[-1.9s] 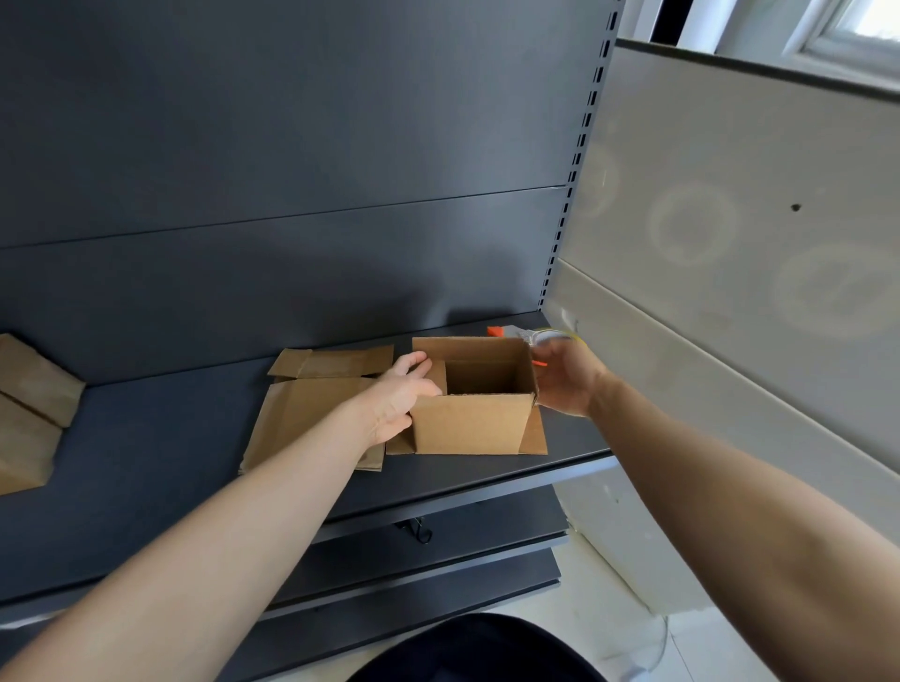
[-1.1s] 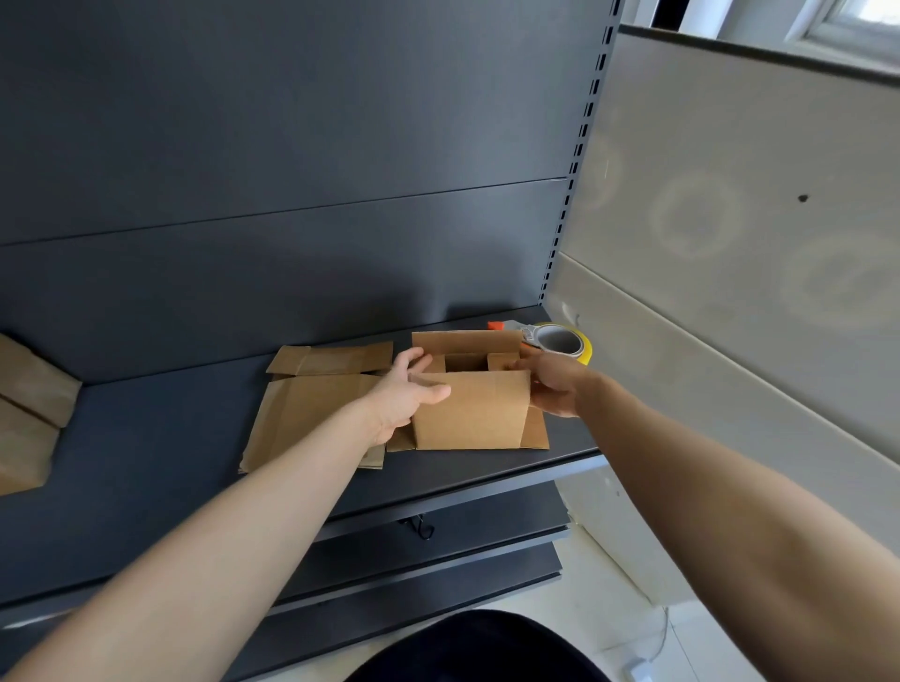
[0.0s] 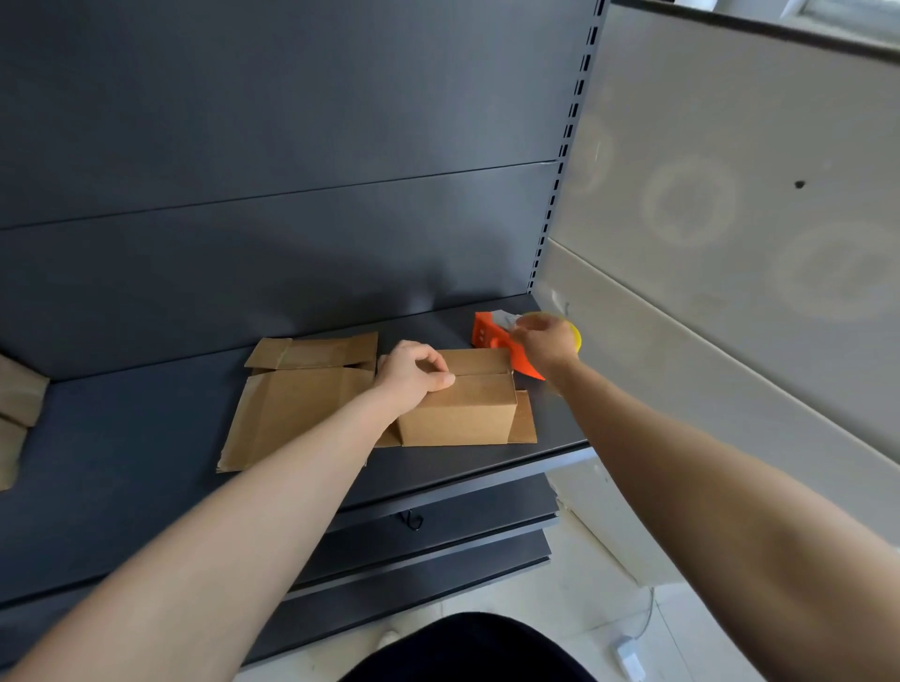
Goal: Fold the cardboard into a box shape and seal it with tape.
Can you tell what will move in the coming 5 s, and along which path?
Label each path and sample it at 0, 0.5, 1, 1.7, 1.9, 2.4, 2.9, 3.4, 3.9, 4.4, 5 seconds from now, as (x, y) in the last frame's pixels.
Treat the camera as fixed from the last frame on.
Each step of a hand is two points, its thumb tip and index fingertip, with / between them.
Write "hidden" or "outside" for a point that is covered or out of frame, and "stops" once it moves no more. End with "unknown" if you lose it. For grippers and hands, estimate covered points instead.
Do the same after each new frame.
orange tape dispenser with yellowish tape roll: (523, 342) (525, 330) (505, 335) (481, 345) (479, 355) (483, 364) (435, 366) (426, 368) (432, 389) (442, 394) (602, 381)
left hand: (453, 376)/(448, 374) (453, 380)/(448, 375) (453, 378)/(448, 377) (425, 337)/(430, 348) (423, 345)/(428, 359) (394, 337)/(392, 343) (383, 365)/(380, 378) (400, 368)/(390, 398) (393, 381)/(380, 403) (416, 369)/(400, 362) (405, 371)/(404, 351)
right hand: (517, 325)/(513, 325) (544, 344)/(532, 323) (516, 282)/(519, 312) (489, 285)/(505, 313) (482, 296)/(501, 322) (480, 318)/(512, 329) (447, 325)/(492, 327) (445, 326)/(488, 327) (441, 324)/(487, 323) (440, 325)/(486, 324) (574, 328)/(601, 333)

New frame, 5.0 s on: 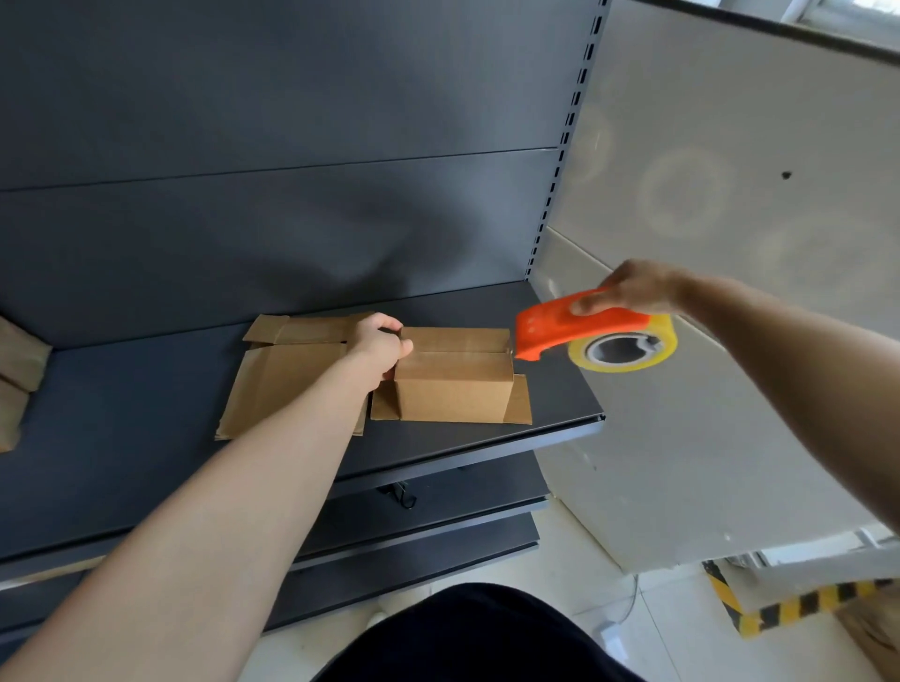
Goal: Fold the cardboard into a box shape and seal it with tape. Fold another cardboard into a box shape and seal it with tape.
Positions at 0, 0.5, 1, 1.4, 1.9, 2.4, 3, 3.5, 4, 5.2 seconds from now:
small brown cardboard box: (453, 374) (458, 375) (456, 375) (458, 371) (458, 369) (457, 370) (458, 370) (456, 349) (441, 373) (335, 307)
orange tape dispenser with yellowish tape roll: (596, 332) (633, 349) (582, 359) (567, 348) (517, 315) (510, 322) stops
left hand: (405, 347)/(404, 327) (408, 346)/(407, 327) (409, 347)/(407, 327) (410, 347)/(406, 326) (409, 344)/(402, 325) (413, 342)/(395, 336) (415, 306)/(396, 336) (398, 326)/(404, 320) (396, 365)/(389, 355) (259, 282)/(265, 285)
right hand: (569, 305)/(595, 313) (594, 331)/(624, 329) (538, 347)/(579, 339) (535, 337)/(560, 328) (524, 327)/(530, 310) (504, 310)/(516, 332) (493, 319)/(499, 346) (492, 253)/(501, 316) (481, 291)/(498, 349) (454, 231)/(433, 279)

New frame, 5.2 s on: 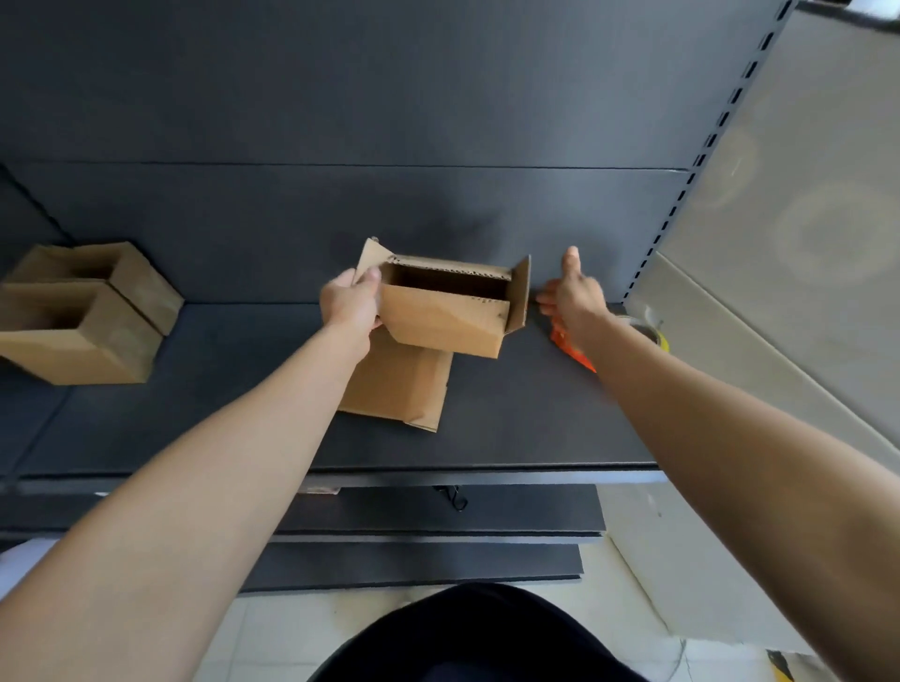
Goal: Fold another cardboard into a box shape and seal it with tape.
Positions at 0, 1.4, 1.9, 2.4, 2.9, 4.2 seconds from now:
small brown cardboard box: (443, 307) (354, 294) (394, 311) (409, 314) stops
small brown cardboard box: (398, 382) (410, 338) (507, 303) (555, 293) (593, 375) (606, 382)
left hand: (374, 271)/(379, 275) (282, 284)/(290, 282) (338, 278)/(339, 287) (416, 225)/(420, 220) (549, 290)/(538, 289) (568, 316)/(503, 286)
right hand: (568, 247)/(533, 291) (468, 317)/(475, 317) (554, 265)/(552, 271) (590, 247)/(590, 255) (594, 330)/(588, 320) (629, 322)/(651, 354)

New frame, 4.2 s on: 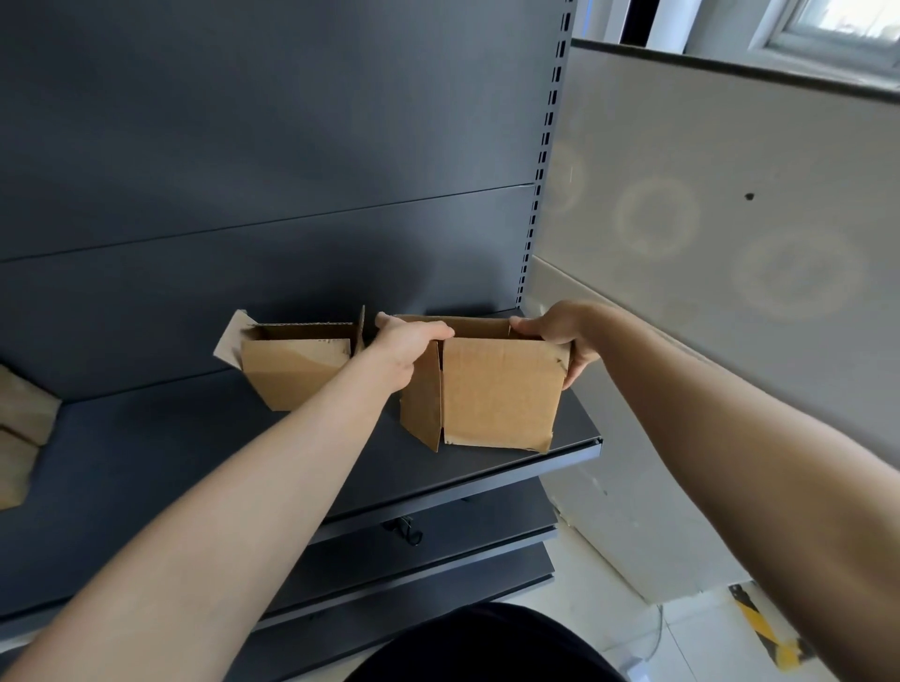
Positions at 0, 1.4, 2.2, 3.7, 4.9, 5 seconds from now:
small brown cardboard box: (485, 384) (467, 375) (462, 376) (452, 393) (450, 402) (449, 401)
left hand: (452, 331)/(392, 315) (436, 362)/(426, 334) (434, 368)/(432, 335) (437, 372)/(430, 354) (424, 387)/(427, 374) (429, 382)/(430, 375)
right hand: (506, 324)/(536, 348) (492, 306)/(510, 330) (520, 339)/(516, 355) (482, 373)/(488, 375) (478, 379)/(484, 381) (480, 380)/(485, 381)

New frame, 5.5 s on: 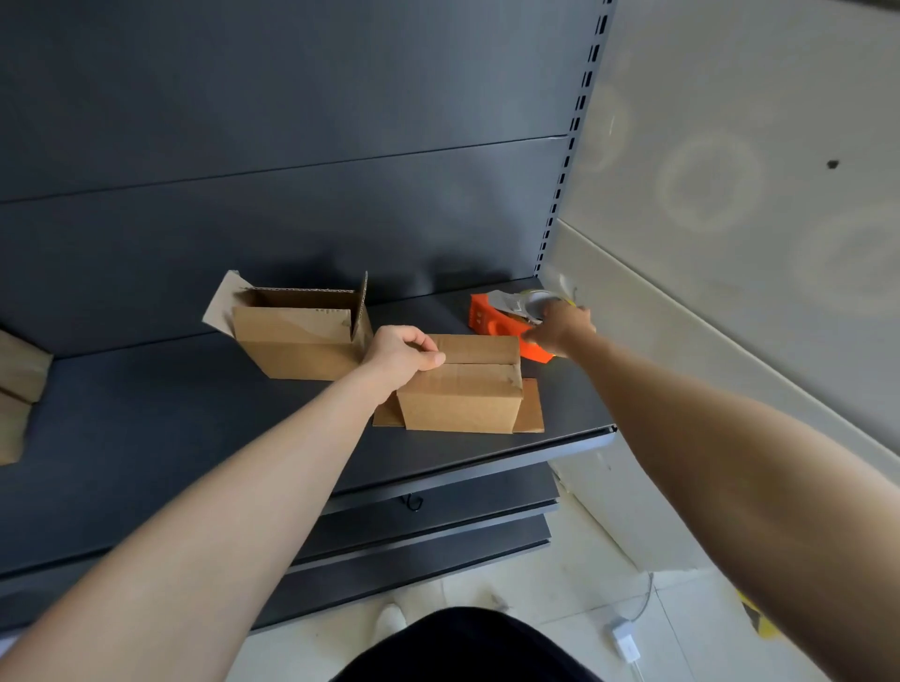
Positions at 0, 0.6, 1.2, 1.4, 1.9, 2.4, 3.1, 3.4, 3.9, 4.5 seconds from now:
small brown cardboard box: (458, 384) (461, 386) (450, 402) stops
orange tape dispenser with yellowish tape roll: (520, 321) (543, 285) (380, 391) (321, 424) (323, 422) (364, 422) (382, 417) (348, 411) (322, 415) (371, 407)
left hand: (442, 357)/(438, 353) (445, 359)/(438, 354) (406, 294)/(427, 323) (419, 302)/(435, 323) (418, 316)/(438, 331) (414, 332)/(424, 338) (411, 345)/(411, 359) (407, 350)/(404, 365) (411, 349)/(412, 373) (421, 349)/(429, 342)
right hand: (521, 338)/(542, 320) (536, 260)/(538, 268) (495, 294)/(505, 306) (494, 305)/(501, 309) (486, 299)/(503, 308) (502, 319)/(517, 315) (483, 321)/(514, 307) (467, 323)/(506, 307) (456, 322)/(497, 318) (460, 317)/(497, 316)

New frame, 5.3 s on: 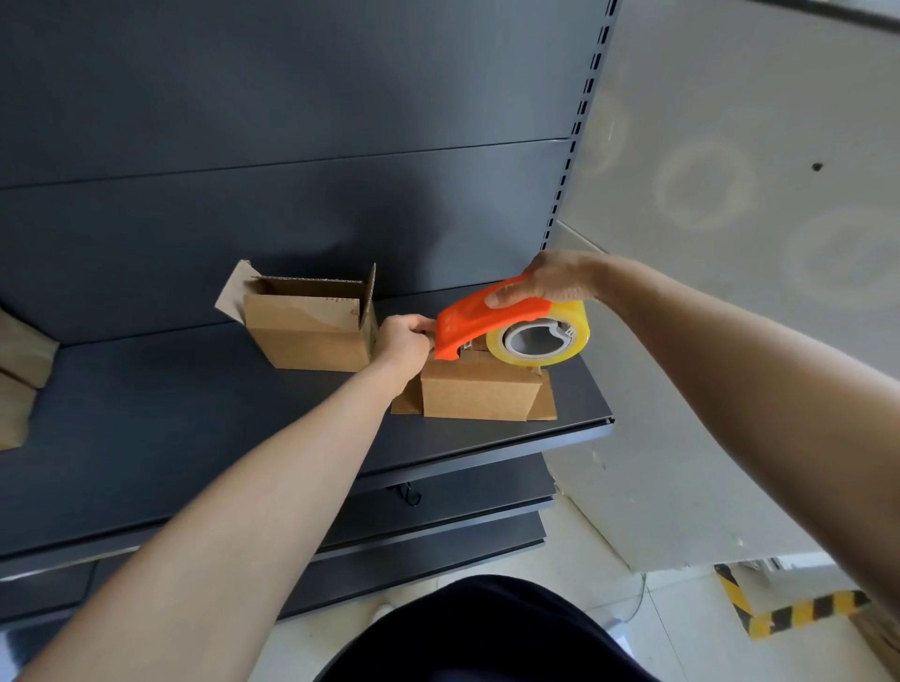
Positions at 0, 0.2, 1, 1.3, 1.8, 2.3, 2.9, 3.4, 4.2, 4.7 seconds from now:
small brown cardboard box: (478, 382) (487, 382) (508, 367) (518, 366) (523, 364) (516, 359) (513, 354) (509, 364) (491, 397) (479, 388)
orange tape dispenser with yellowish tape roll: (513, 322) (518, 323) (678, 330) (696, 340) (633, 355) (601, 303) (526, 310) stops
left hand: (432, 331)/(445, 327) (441, 336)/(448, 325) (442, 333)/(458, 317) (446, 333)/(463, 317) (448, 332)/(466, 317) (448, 333)/(462, 318) (452, 331)/(439, 321) (454, 332)/(444, 336) (435, 371)/(442, 359) (434, 340)/(417, 347)
right hand: (480, 298)/(519, 306) (483, 301)/(520, 308) (681, 319)/(683, 328) (696, 332)/(697, 333) (608, 348)/(641, 343) (590, 299)/(616, 297) (548, 292)/(555, 311) (529, 350)/(540, 354) (534, 296)/(549, 376) (537, 299)/(545, 367)

